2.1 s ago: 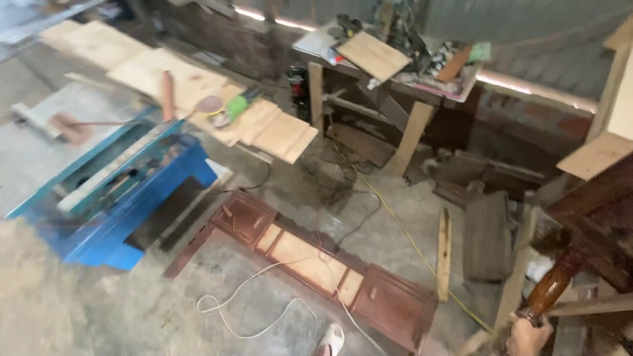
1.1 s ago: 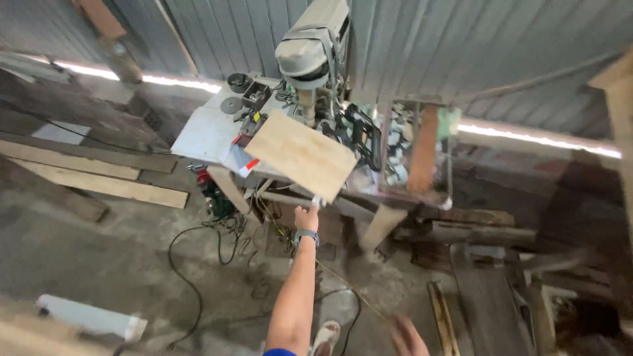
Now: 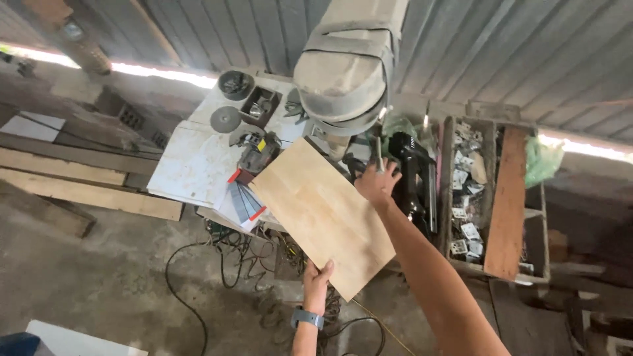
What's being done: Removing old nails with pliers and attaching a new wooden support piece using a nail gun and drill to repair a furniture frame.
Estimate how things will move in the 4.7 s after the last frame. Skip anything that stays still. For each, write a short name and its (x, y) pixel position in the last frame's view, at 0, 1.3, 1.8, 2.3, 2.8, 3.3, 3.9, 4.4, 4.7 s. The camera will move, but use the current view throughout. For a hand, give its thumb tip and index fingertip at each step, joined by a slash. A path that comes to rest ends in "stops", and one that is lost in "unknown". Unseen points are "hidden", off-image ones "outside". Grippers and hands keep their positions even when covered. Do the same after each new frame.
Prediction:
right hand: (359, 179)/(372, 172) outside outside unknown

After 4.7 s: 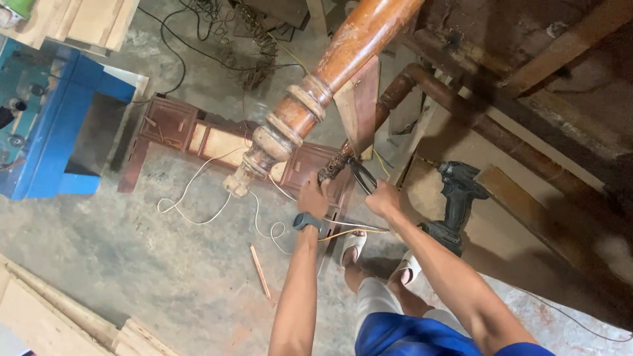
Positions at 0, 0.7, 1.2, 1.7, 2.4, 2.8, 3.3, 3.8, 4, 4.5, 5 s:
black long-handled pincers: (366, 180) (360, 182) (359, 211) (378, 190) (381, 186) (382, 186) (371, 205) (373, 202) (375, 195) (371, 192) (377, 177)
reddish wooden support plank: (359, 107) (359, 107) (359, 107) (359, 107) (359, 107) (359, 107) (359, 107) (374, 99) (374, 103) (377, 106) (382, 103)
left hand: (329, 178)/(315, 171) (328, 179)/(316, 172) (328, 179)/(319, 171) (327, 176)/(320, 168) (330, 175)/(322, 170) (330, 176)/(322, 170) (329, 176)/(322, 170) (345, 163)/(356, 140) (344, 169)/(360, 143) (346, 178)/(360, 143) (350, 171)/(363, 138)
right hand: (372, 203)/(373, 192) (363, 200)/(362, 205) (348, 218)/(349, 217) (378, 199)/(377, 194) (382, 190)/(375, 179) (372, 176)/(374, 186) (359, 193)/(360, 202) (358, 200)/(369, 196) (356, 193)/(374, 187) (354, 186)/(370, 181) (377, 177)/(382, 176)

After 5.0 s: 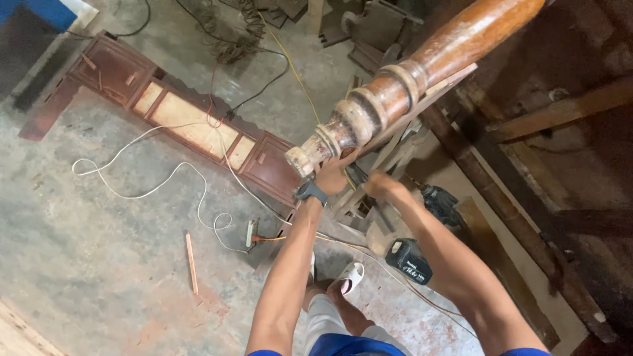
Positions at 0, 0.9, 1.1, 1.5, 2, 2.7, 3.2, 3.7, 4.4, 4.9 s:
black long-handled pincers: (368, 188) (367, 190) (366, 188) (382, 219) (455, 267) (463, 280) (463, 288) stops
black cordless drill: (431, 225) (431, 225) (431, 225) (431, 225) (431, 225) (431, 225) (431, 225) (435, 237) (409, 238) (420, 225)
reddish wooden support plank: (409, 117) (406, 114) (401, 114) (390, 114) (373, 111) (379, 108) (374, 109) (356, 108) (347, 105) (354, 111)
left hand: (341, 176)/(363, 146) (337, 179)/(361, 146) (342, 178)/(355, 149) (365, 164)/(355, 155) (352, 160)/(344, 162) (350, 165)/(339, 167) (356, 165)/(335, 169) (351, 161)/(335, 168) (349, 161)/(327, 171) (341, 166)/(336, 163)
right hand: (366, 188)/(368, 188) (357, 183)/(360, 195) (357, 186)/(360, 197) (384, 235)/(388, 235) (448, 282)/(453, 272) (449, 276)/(468, 269) (446, 262)/(463, 251) (427, 216)/(428, 219) (408, 218)/(404, 218) (425, 204)/(417, 208)

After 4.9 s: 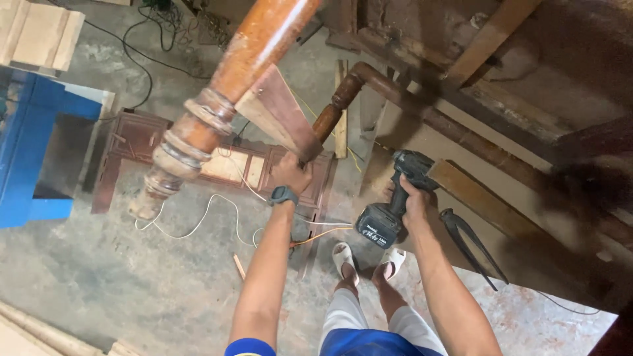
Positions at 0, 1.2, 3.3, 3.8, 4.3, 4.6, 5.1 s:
black cordless drill: (398, 197) (396, 199) (387, 207) stops
reddish wooden support plank: (280, 115) (259, 115) (288, 146) (288, 146) (288, 146) (302, 145) (319, 157)
right hand: (397, 174)/(395, 179) (397, 175)/(391, 184) (305, 176)/(307, 176) (272, 181)/(309, 162) (268, 178)/(306, 166) (298, 162)/(311, 157) (315, 182)/(329, 170)

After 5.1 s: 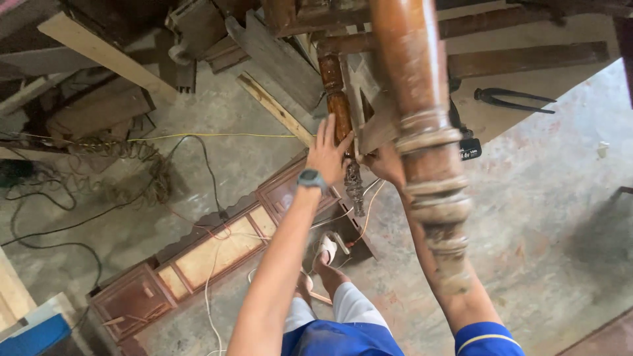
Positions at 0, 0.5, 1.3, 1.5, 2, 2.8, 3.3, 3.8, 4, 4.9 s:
black long-handled pincers: (512, 100) (512, 100) (512, 100) (510, 105) (514, 103) (419, 107) (408, 109) (446, 121) (447, 164) (430, 153)
reddish wooden support plank: (381, 127) (376, 125) (358, 112) (353, 120) (358, 108) (345, 133) (346, 163) (339, 136) (334, 113) (375, 117)
left hand: (347, 158)/(352, 132) (351, 154)/(356, 133) (353, 151)/(340, 146) (354, 155)/(346, 157) (357, 150)/(359, 155) (354, 150)/(351, 156) (355, 155)/(348, 157) (352, 148)/(348, 153) (349, 148)/(343, 148) (358, 132)/(339, 135)
right hand: (368, 160)/(368, 141) (345, 175)/(345, 154) (502, 144)/(512, 129) (510, 120)/(519, 97) (528, 119)/(525, 114) (435, 113)/(406, 115) (428, 120)/(415, 118) (480, 132)/(429, 141) (479, 176)/(430, 178) (455, 163)/(413, 165)

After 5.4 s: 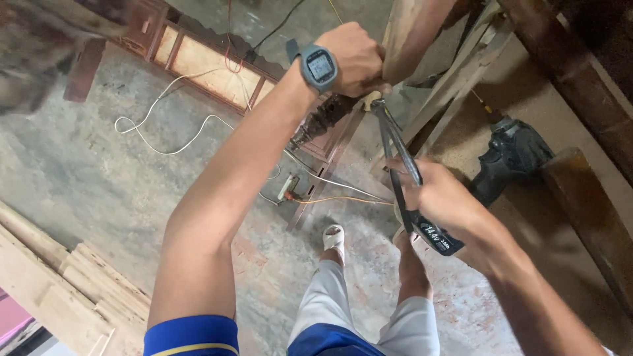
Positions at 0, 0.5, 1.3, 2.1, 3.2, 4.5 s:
black long-handled pincers: (400, 158) (358, 184) (421, 136) (417, 128) (401, 128) (408, 123)
reddish wooden support plank: (413, 35) (429, 22) (435, 5) outside outside outside
left hand: (394, 91)/(350, 76) (397, 94)/(352, 76) (395, 86)/(365, 80) (381, 85)/(358, 82) (379, 85)/(368, 81) (387, 86)/(369, 82)
right hand: (408, 202)/(387, 166) (383, 240)/(365, 210) (439, 186)/(433, 148) (438, 172)/(425, 141) (409, 168)/(407, 154) (419, 161)/(427, 114)

